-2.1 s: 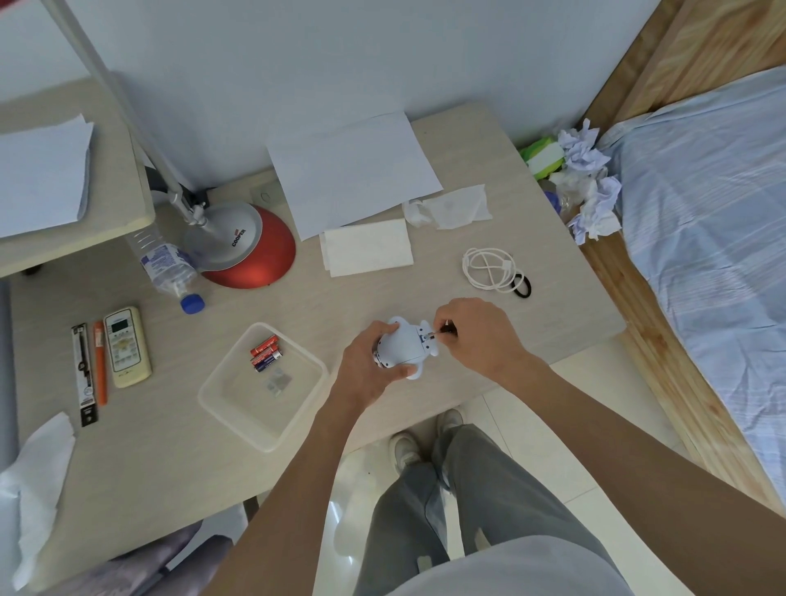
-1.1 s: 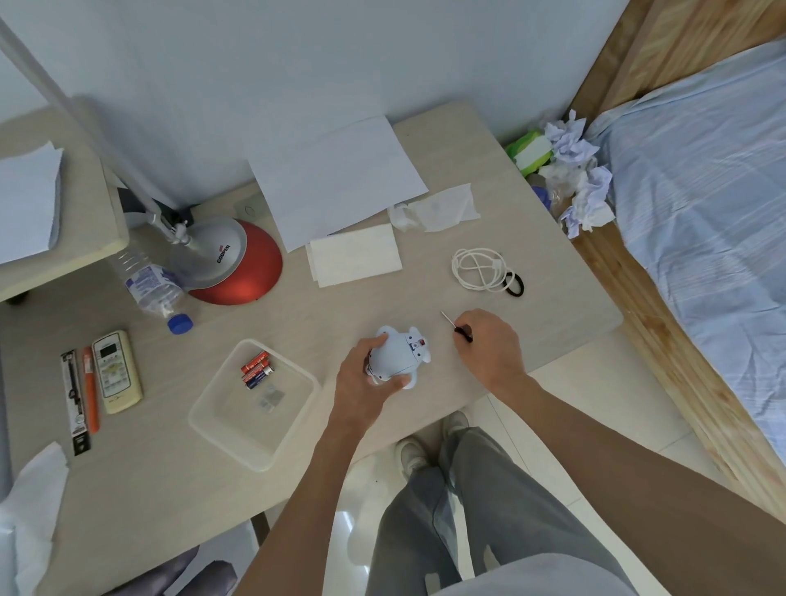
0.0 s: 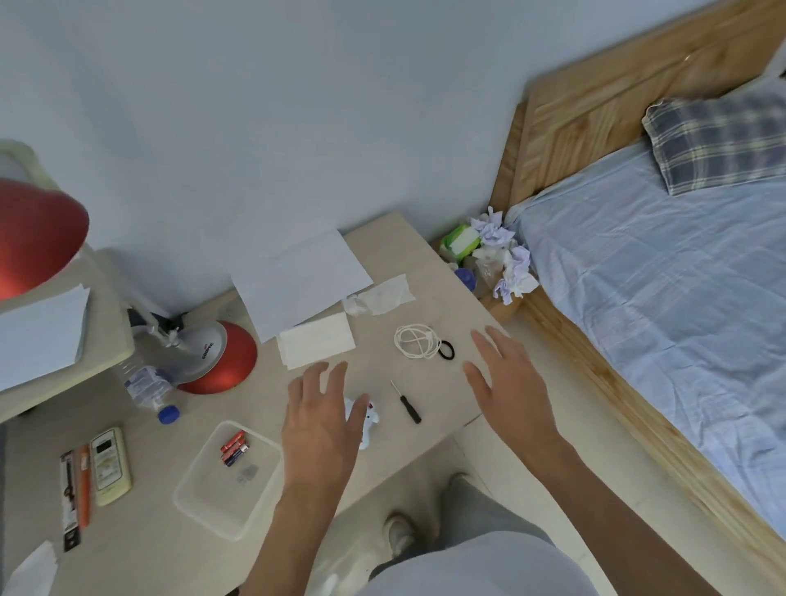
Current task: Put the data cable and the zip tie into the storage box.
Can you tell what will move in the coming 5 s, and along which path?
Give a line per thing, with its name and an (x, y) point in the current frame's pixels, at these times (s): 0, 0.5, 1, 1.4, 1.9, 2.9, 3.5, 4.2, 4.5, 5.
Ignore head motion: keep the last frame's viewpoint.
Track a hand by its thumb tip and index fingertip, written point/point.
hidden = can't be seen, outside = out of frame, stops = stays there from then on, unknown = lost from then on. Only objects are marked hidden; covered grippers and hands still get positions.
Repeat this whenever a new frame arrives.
coiled white data cable: (416, 340) (416, 340) (416, 340) (423, 345) (420, 341) (160, 505) (211, 489) (219, 480) stops
black ring-shaped tie: (446, 350) (446, 350) (446, 350) (451, 356) (464, 345) (222, 440) (251, 467) (253, 484) stops
left hand: (364, 395)/(343, 367) (423, 335)/(405, 306) (410, 337)/(410, 315) (402, 345)/(405, 331) (395, 336)/(399, 324) (118, 505)/(131, 489) (187, 488)/(189, 486) (194, 487)/(176, 470) (199, 505)/(147, 475) (238, 500)/(186, 480)
right hand: (470, 360)/(478, 331) (491, 314)/(492, 294) (451, 348)/(448, 340) (454, 353)/(455, 352) (469, 339)/(469, 338) (230, 422)/(229, 420) (260, 450)/(258, 448) (275, 452)/(271, 434) (291, 449)/(289, 422) (410, 417)/(412, 388)

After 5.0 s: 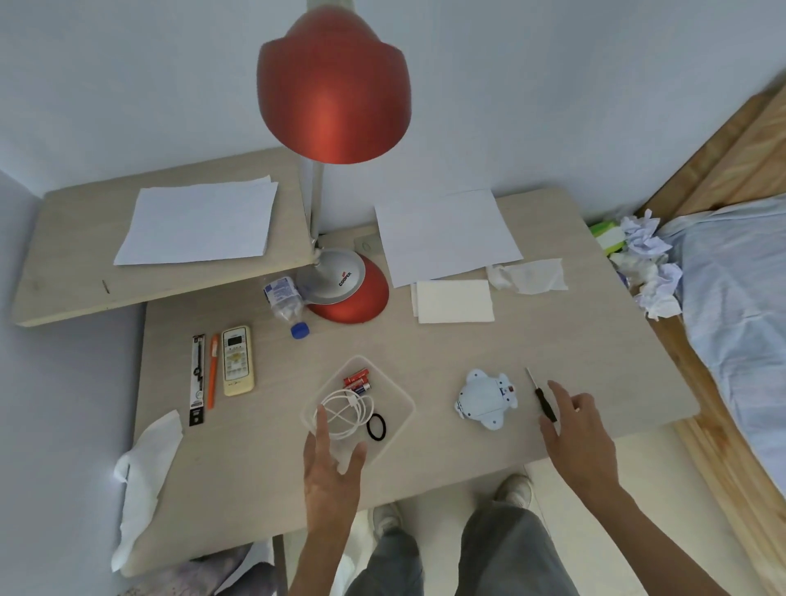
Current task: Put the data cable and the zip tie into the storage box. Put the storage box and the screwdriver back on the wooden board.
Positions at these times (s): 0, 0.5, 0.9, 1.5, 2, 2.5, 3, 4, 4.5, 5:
small black-handled screwdriver: (540, 396) (540, 396) (536, 392) (565, 374) outside outside outside hidden hidden hidden
coiled white data cable: (345, 412) (345, 412) (345, 412) (348, 376) (500, 345) outside outside hidden hidden hidden
black ring-shaped tie: (376, 426) (376, 426) (376, 426) (378, 411) (532, 406) outside outside hidden hidden hidden
clear plastic storage box: (360, 412) (361, 411) (360, 411) (370, 379) (521, 365) outside outside hidden hidden hidden
left hand: (362, 440)/(319, 403) (346, 456)/(315, 408) (338, 442)/(316, 407) (330, 410)/(316, 357) (468, 376)/(484, 301) outside outside unknown
right hand: (545, 415)/(555, 385) (545, 406)/(544, 384) (541, 402)/(539, 385) (563, 389)/(566, 363) outside outside outside unknown

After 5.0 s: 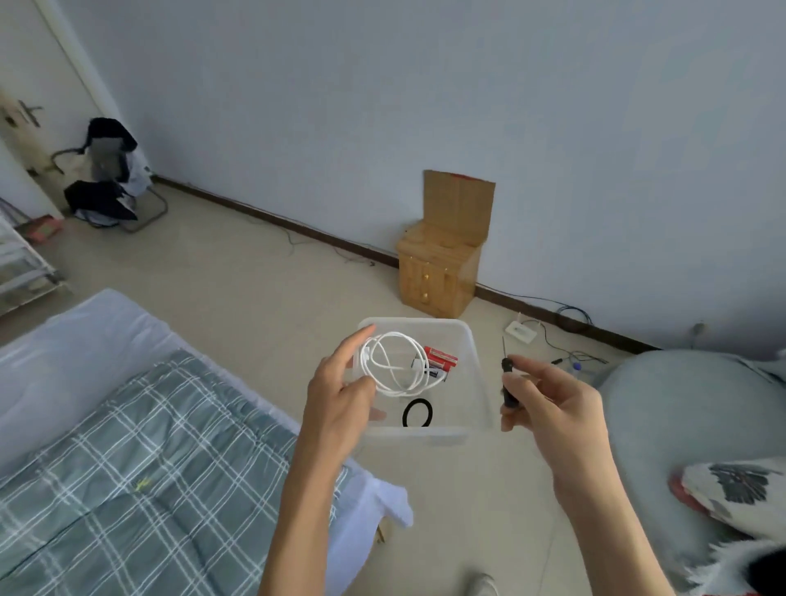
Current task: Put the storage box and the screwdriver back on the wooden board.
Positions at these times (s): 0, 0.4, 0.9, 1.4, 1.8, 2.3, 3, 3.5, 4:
small black-handled screwdriver: (507, 372) (523, 260) (468, 170) (445, 153) (446, 144) (452, 187) (454, 246) (453, 248) (450, 240)
coiled white data cable: (397, 362) (444, 252) (417, 170) (405, 148) (416, 137) (425, 176) (427, 229) stops
black ring-shaped tie: (418, 413) (461, 279) (426, 185) (410, 159) (417, 146) (424, 185) (425, 237) stops
clear plastic storage box: (419, 379) (461, 257) (426, 172) (411, 150) (420, 138) (427, 178) (428, 231) stops
left hand: (362, 387)/(380, 321) (418, 271)/(426, 225) (398, 187)/(406, 154) (393, 159)/(396, 140) (406, 143)/(411, 132) (415, 180)/(421, 173) (418, 232)/(426, 225) (418, 236)/(425, 230) (421, 231)/(423, 223)
right hand: (512, 380)/(506, 364) (525, 262)/(522, 251) (471, 171)/(467, 165) (446, 153)/(444, 150) (446, 144)/(446, 142) (450, 189)/(453, 185) (452, 247)/(454, 247) (451, 249)/(454, 248) (448, 241)/(454, 241)

